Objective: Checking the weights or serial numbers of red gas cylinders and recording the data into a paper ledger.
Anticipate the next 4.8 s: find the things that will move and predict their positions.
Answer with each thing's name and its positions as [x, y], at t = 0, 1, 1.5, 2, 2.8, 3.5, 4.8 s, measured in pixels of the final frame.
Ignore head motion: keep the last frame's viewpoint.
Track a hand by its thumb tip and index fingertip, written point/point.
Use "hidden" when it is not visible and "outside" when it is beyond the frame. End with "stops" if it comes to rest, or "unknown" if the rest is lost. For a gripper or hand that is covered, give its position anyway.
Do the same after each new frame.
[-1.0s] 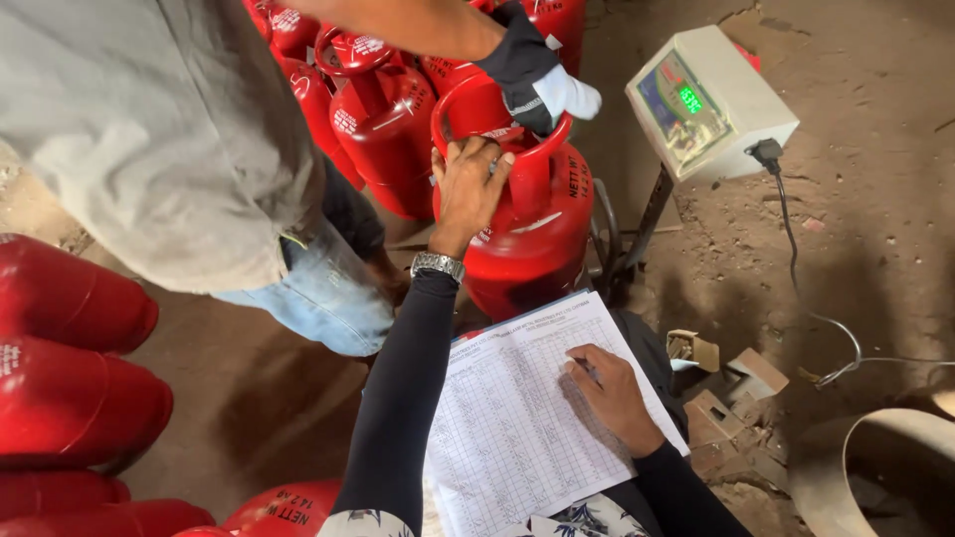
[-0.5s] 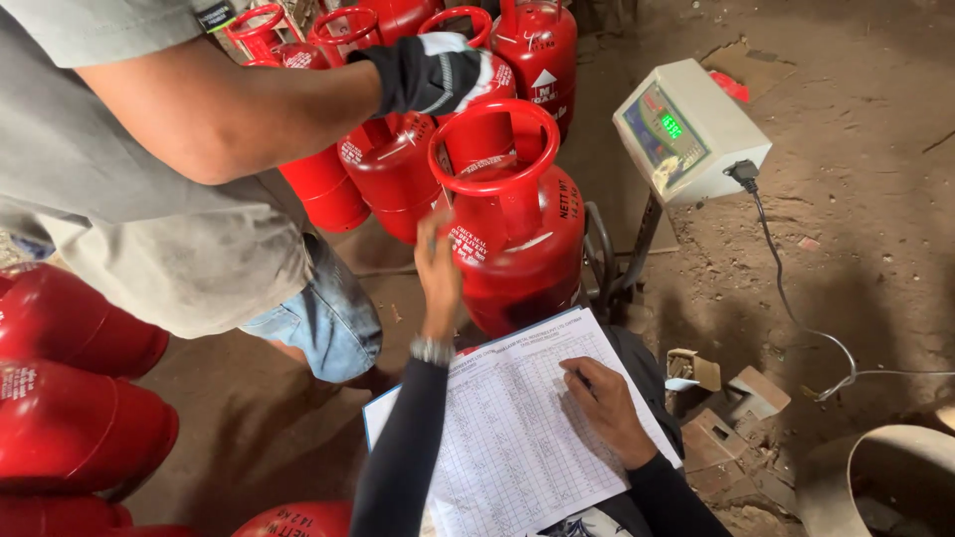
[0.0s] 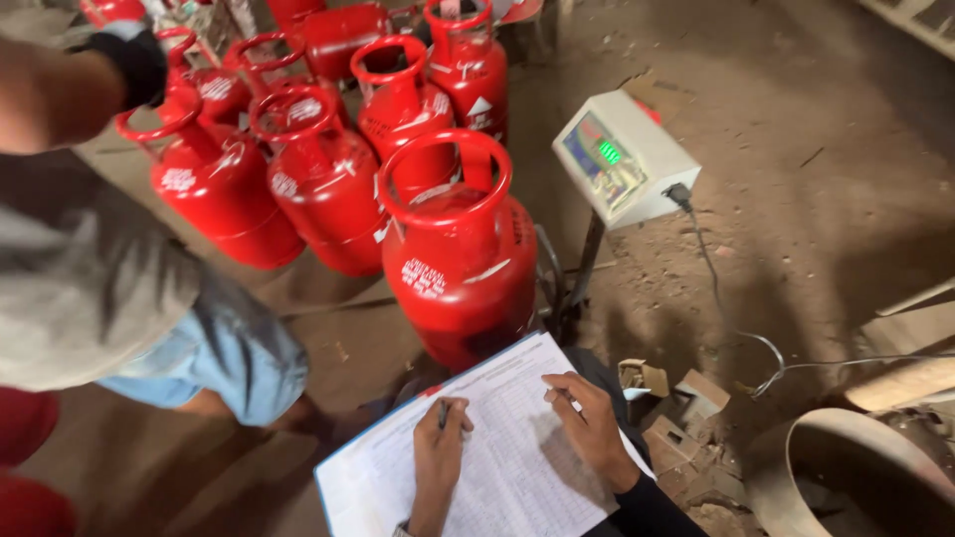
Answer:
black pen: [443, 416] [453, 420] [435, 430] [532, 421] [523, 395] [530, 393] [478, 425]
small white chalk piece: [573, 403] [509, 246] [527, 368] [465, 444] [441, 406] [442, 410] [507, 402]
left hand: [459, 404]/[471, 408] [467, 407]/[476, 416] [452, 417]/[475, 409] [450, 416]/[476, 417] [466, 390]/[466, 389] [468, 393]/[466, 391] [477, 390]/[498, 379]
right hand: [552, 392]/[543, 377] [509, 251]/[513, 250] [511, 362]/[510, 355] [520, 425]/[519, 419] [507, 389]/[507, 396] [513, 386]/[513, 392] [498, 427]/[499, 403]

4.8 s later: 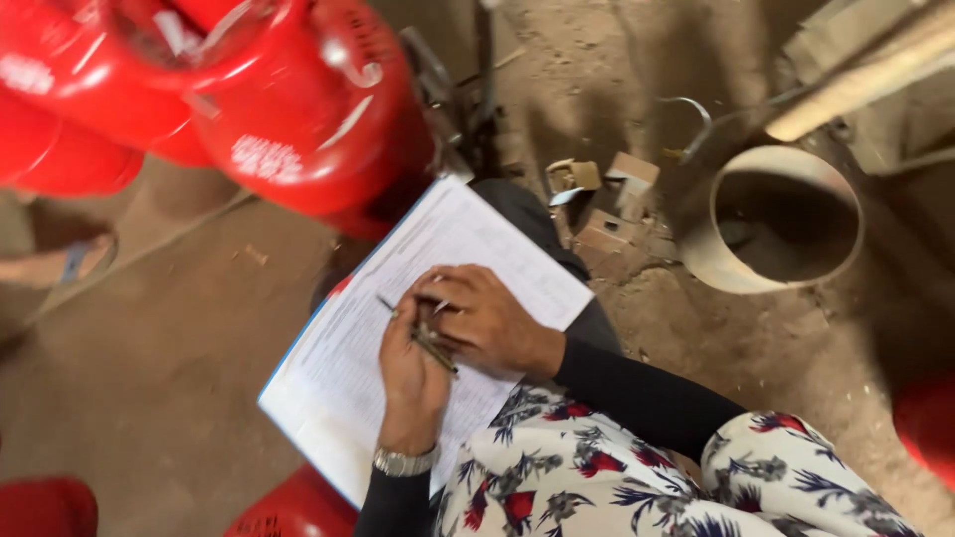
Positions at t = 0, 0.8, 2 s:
black pen: [419, 333] [343, 299] hidden
left hand: [406, 297]/[428, 275] [362, 282]/[366, 276] [385, 402]/[389, 390]
right hand: [437, 337]/[431, 313] [571, 174]/[578, 156] [589, 205]/[590, 201]

